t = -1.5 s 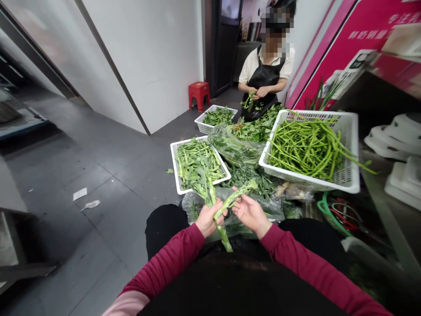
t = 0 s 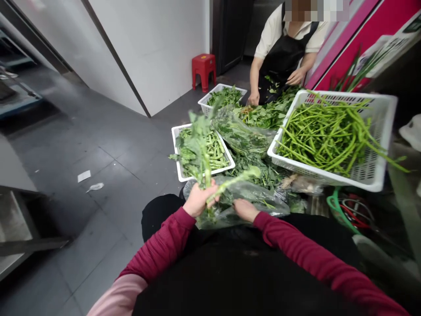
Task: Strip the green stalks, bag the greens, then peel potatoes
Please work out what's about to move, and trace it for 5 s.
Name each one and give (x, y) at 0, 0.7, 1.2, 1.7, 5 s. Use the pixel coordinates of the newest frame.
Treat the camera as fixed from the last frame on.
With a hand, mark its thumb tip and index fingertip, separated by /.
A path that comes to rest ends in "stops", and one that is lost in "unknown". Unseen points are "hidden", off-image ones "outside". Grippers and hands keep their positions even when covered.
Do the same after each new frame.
trimmed broccolini stalk: (232, 183) (197, 151) hidden hidden hidden
leafy broccolini stalks: (203, 167) (182, 142) (222, 171) (224, 194) (237, 204)
left hand: (221, 189)/(215, 191) (198, 151)/(198, 153) (233, 177)/(228, 186) (237, 214)/(238, 209) (247, 206)/(243, 203)
right hand: (233, 207)/(229, 209) (254, 208)/(249, 207) (234, 183)/(233, 183) (257, 176)/(256, 178) (248, 189)/(247, 194)

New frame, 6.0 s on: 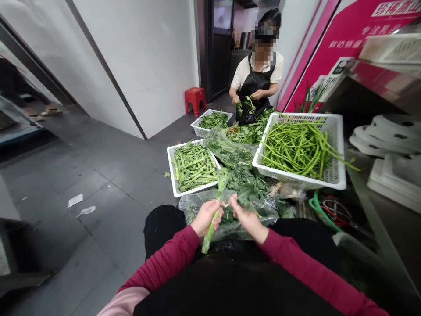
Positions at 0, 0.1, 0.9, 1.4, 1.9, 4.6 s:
leafy broccolini stalks: (216, 209) (221, 210) (223, 204) (202, 205) (210, 213) hidden
left hand: (223, 202)/(225, 206) (225, 205)/(228, 207) (227, 211)/(228, 204) (209, 200)/(212, 197) (217, 212)/(219, 210) unknown
right hand: (231, 195)/(230, 203) (233, 190)/(232, 195) (227, 203)/(227, 204) (229, 213)/(225, 214) (235, 205)/(232, 202) (236, 195)/(238, 201)

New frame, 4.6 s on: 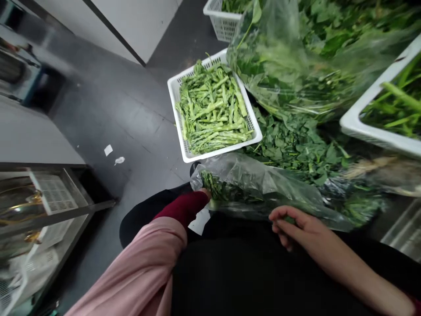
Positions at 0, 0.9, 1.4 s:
right hand: (273, 221)/(273, 222) (275, 208)/(276, 216) (272, 210)/(267, 213)

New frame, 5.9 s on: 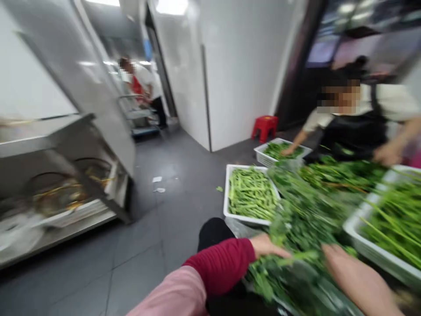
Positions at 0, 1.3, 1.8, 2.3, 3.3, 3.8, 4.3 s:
bunch of leafy broccolini: (283, 250) hidden hidden (279, 240) (270, 234) (277, 239) (283, 242)

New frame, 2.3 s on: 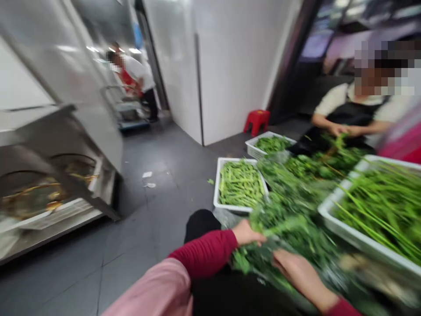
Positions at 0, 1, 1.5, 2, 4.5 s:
bunch of leafy broccolini: (264, 230) (256, 225) (262, 229) (269, 233) (251, 228)
left hand: (270, 245)/(263, 239) (265, 242)/(259, 235) (267, 255)/(262, 244) (269, 252)/(266, 247) (268, 242)/(261, 243)

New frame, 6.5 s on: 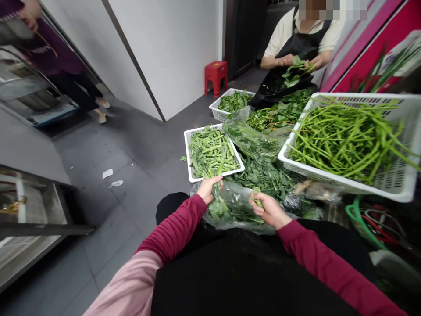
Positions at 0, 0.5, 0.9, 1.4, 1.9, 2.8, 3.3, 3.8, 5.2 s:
bunch of leafy broccolini: (210, 180) (211, 156) (210, 166) (208, 182) (221, 205) (222, 206) (217, 207) (203, 191) (206, 190)
thick broccolini stalk: hidden hidden (229, 168) (250, 191) (242, 204) (243, 193) (235, 195) (225, 175) (231, 184)
left hand: (223, 175)/(221, 180) (217, 154)/(216, 159) unknown
right hand: (250, 198)/(250, 197) (226, 191)/(224, 184) (226, 161)/(232, 164) (252, 179)/(257, 185) (247, 194)/(251, 197) (249, 183)/(252, 188) (243, 205)/(237, 197) unknown

